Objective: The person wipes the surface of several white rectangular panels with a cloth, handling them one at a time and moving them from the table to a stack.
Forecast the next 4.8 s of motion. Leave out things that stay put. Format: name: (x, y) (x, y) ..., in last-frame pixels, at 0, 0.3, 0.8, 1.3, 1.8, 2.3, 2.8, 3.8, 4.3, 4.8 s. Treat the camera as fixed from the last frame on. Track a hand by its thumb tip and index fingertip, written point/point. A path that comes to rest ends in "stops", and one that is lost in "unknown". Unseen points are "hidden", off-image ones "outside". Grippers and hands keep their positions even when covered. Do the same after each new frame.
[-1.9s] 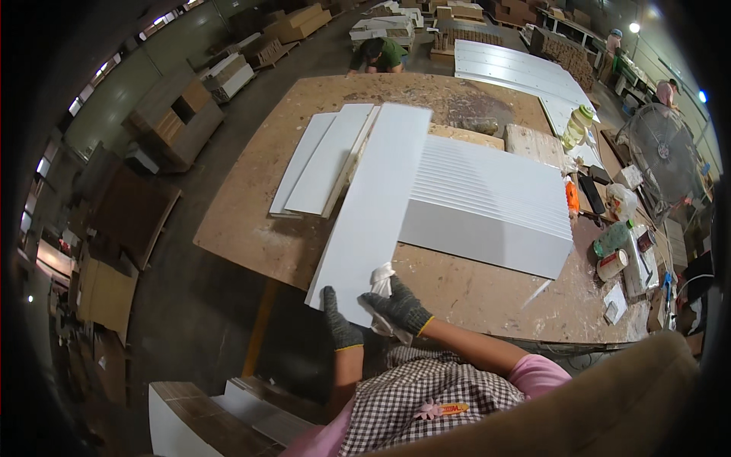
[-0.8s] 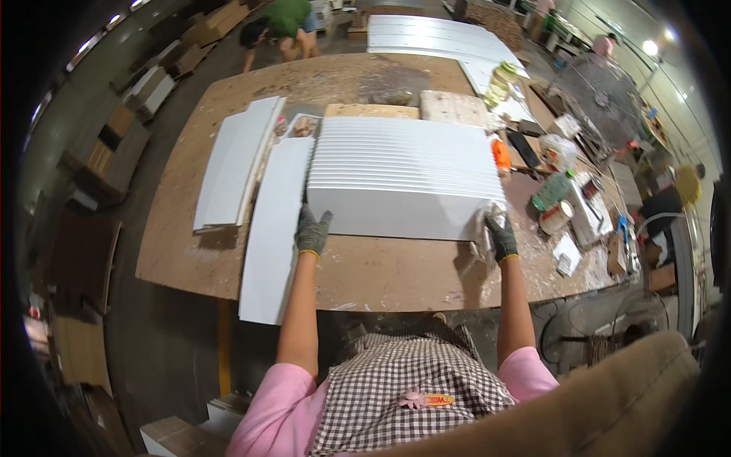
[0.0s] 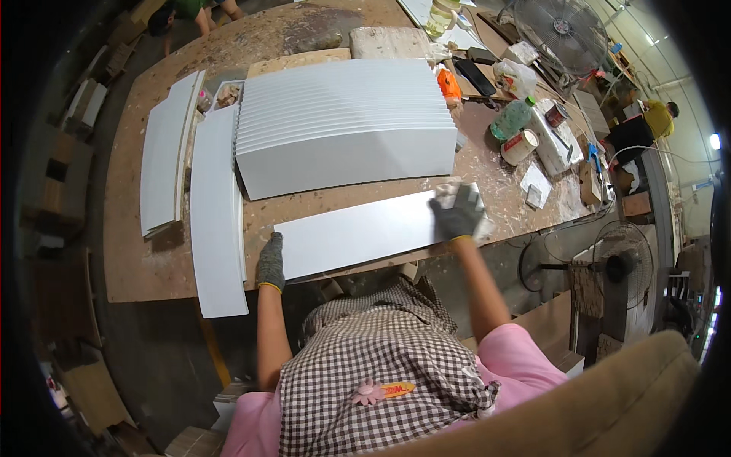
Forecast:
white rectangular panel: (371, 231) (392, 229) (372, 235) (392, 225) (383, 226) (365, 237) (373, 234) (383, 229) stops
crumpled white cloth: (463, 206) (348, 239) (446, 192) (278, 221) (354, 103) stops
small dark scraper blade: (569, 153) (569, 153) (569, 153) (569, 153) (569, 153) (558, 152) (554, 157) (437, 199) (420, 202) (418, 204)
left hand: (278, 234)/(280, 234) (276, 229)/(283, 233) (281, 244)/(279, 241) (278, 241)/(259, 235) (269, 237)/(267, 236) (258, 235)/(266, 242) (257, 245)/(260, 244) (281, 241)/(279, 238) stops
right hand: (443, 199)/(462, 184) (343, 248)/(341, 224) (444, 197)/(449, 182) (260, 234)/(271, 229) (473, 106)/(474, 97) (561, 159)/(567, 163) (548, 157)/(547, 156) (440, 211)/(443, 200) (426, 215)/(429, 203) (427, 217)/(431, 205)

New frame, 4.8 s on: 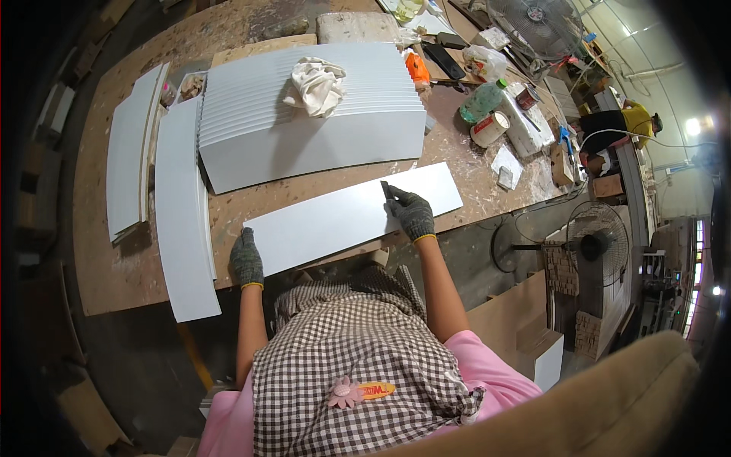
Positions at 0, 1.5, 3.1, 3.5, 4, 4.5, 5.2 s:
small dark scraper blade: (386, 189) (377, 190) (400, 187) (439, 175) (417, 179) (420, 178) (395, 185)
right hand: (396, 201)/(399, 188) (384, 202)/(384, 190) (406, 199)/(407, 186) (433, 185)/(437, 176) (424, 191)/(425, 180) (422, 190)/(425, 180) (394, 201)/(393, 188)

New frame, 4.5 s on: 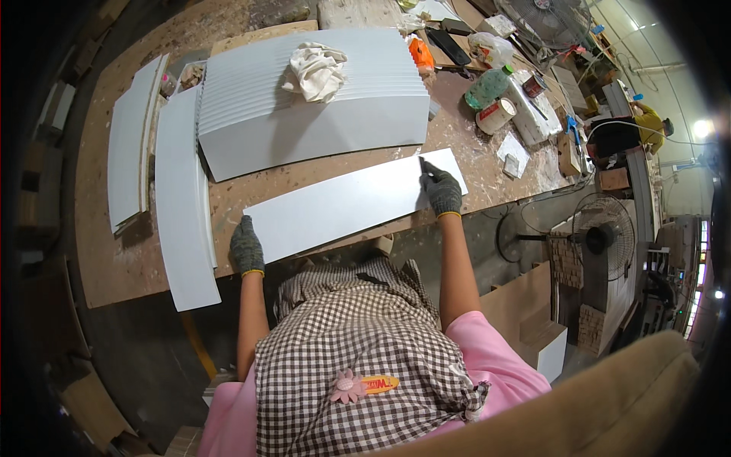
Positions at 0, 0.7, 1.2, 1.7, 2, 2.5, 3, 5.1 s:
small dark scraper blade: (423, 165) (397, 171) (392, 171) (395, 170) (393, 170) (408, 167) (412, 167) (432, 161)
left hand: (245, 219)/(247, 221) (250, 221)/(247, 221) (249, 219)/(248, 219) (249, 221)/(248, 218) (249, 219)/(248, 219) (249, 218)/(248, 220) (246, 218)/(248, 220) (242, 208)/(267, 213)
right hand: (425, 177)/(428, 166) (396, 188)/(395, 174) (393, 186)/(393, 173) (393, 186)/(393, 172) (396, 185)/(395, 172) (406, 180)/(408, 170) (412, 181)/(413, 169) (431, 175)/(433, 163)

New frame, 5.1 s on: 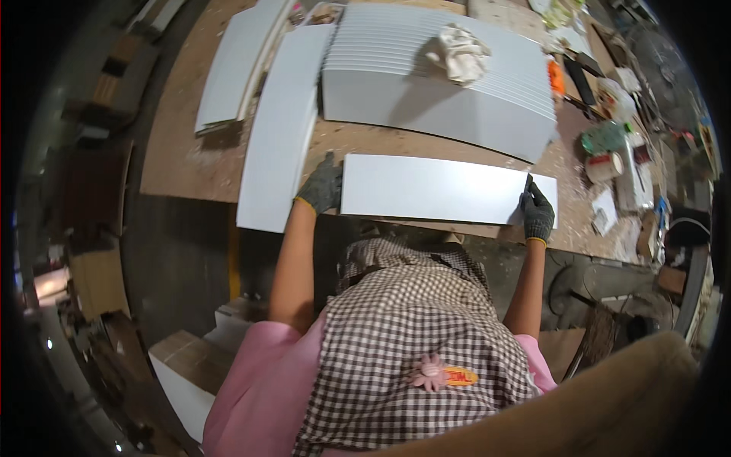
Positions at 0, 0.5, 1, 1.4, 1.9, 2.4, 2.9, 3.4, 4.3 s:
white rectangular panel: (448, 190) (443, 191) (463, 193) (461, 187) stops
small dark scraper blade: (529, 182) (433, 171) (581, 193) (572, 202) (526, 193) (484, 220) stops
left hand: (337, 154)/(359, 168) (334, 166)/(334, 175) (317, 172)/(315, 164) (344, 190)/(346, 166) (343, 166)/(350, 168) stops
right hand: (523, 194)/(529, 184) (442, 191)/(439, 166) (585, 191)/(579, 190) (573, 205)/(575, 200) (521, 208)/(524, 200) (492, 237)/(498, 225) (493, 243)/(499, 232) stops

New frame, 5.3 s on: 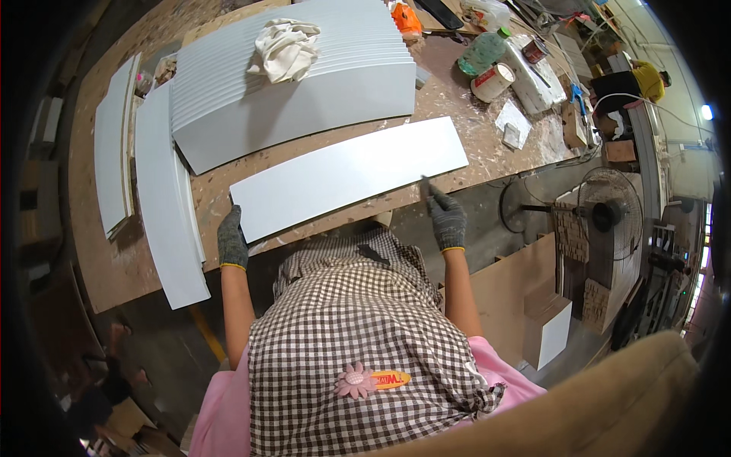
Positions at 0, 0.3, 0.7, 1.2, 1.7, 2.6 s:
small dark scraper blade: (425, 184) (424, 185) (435, 181) (424, 185) (413, 188) (379, 195)
left hand: (235, 205)/(242, 205) (235, 205)/(242, 204) (235, 205)/(243, 206) (236, 204)/(243, 204) (236, 204)/(245, 203) (219, 201)/(258, 201)
right hand: (429, 200)/(430, 191) (431, 200)/(434, 191) (435, 198)/(437, 188) (424, 202)/(426, 191) (422, 204)/(424, 194) (392, 211)/(392, 199)

